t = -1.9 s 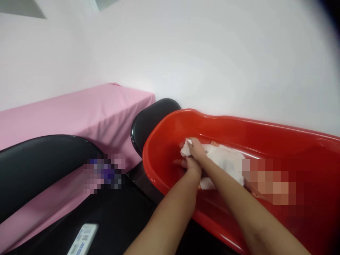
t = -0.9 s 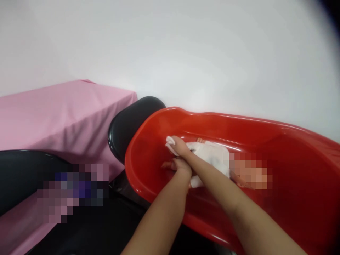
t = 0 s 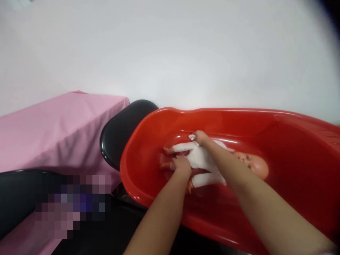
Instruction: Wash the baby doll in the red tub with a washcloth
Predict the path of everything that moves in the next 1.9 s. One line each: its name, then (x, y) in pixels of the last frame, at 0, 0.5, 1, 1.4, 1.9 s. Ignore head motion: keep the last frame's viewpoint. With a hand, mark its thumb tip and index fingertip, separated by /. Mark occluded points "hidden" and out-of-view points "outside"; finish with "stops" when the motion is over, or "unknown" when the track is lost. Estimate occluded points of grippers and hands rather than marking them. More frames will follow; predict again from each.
white washcloth: (192, 137) (244, 165) hidden hidden hidden
left hand: (187, 164)/(182, 157) (192, 164)/(192, 153) (202, 162)/(204, 155) unknown
right hand: (192, 140)/(192, 139) (239, 155)/(233, 151) unknown

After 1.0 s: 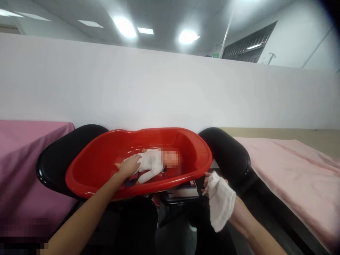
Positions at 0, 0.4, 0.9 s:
white washcloth: (220, 201) (176, 217) (170, 242)
left hand: (140, 162)/(142, 157) (173, 211)/(170, 195) (162, 226)/(158, 232)
right hand: (217, 178)/(206, 174) (175, 201)/(171, 185) (181, 214)/(184, 218)

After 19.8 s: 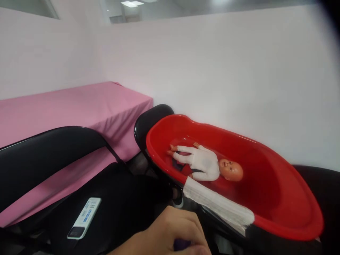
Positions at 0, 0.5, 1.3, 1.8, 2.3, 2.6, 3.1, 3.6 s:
clear water bottle with purple label: (182, 246) (179, 240) (174, 234) (176, 211) (174, 224) (171, 217) (168, 219) (171, 209)
left hand: outside outside (181, 185)/(192, 188) (191, 195)/(189, 192) (186, 181)/(196, 177) (188, 184)/(190, 181) (185, 182)/(185, 177) (167, 179)/(173, 168)

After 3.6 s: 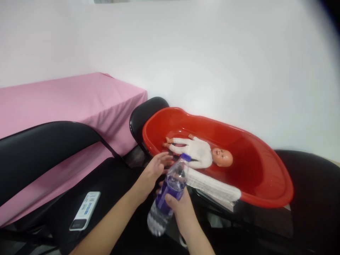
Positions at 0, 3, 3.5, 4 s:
white washcloth: (214, 188) (214, 188) (218, 191) (232, 154)
clear water bottle with purple label: (169, 194) (140, 77) stops
right hand: (167, 196)/(169, 177) (222, 184)/(213, 165) (214, 180)/(208, 184) (245, 154)/(236, 153)

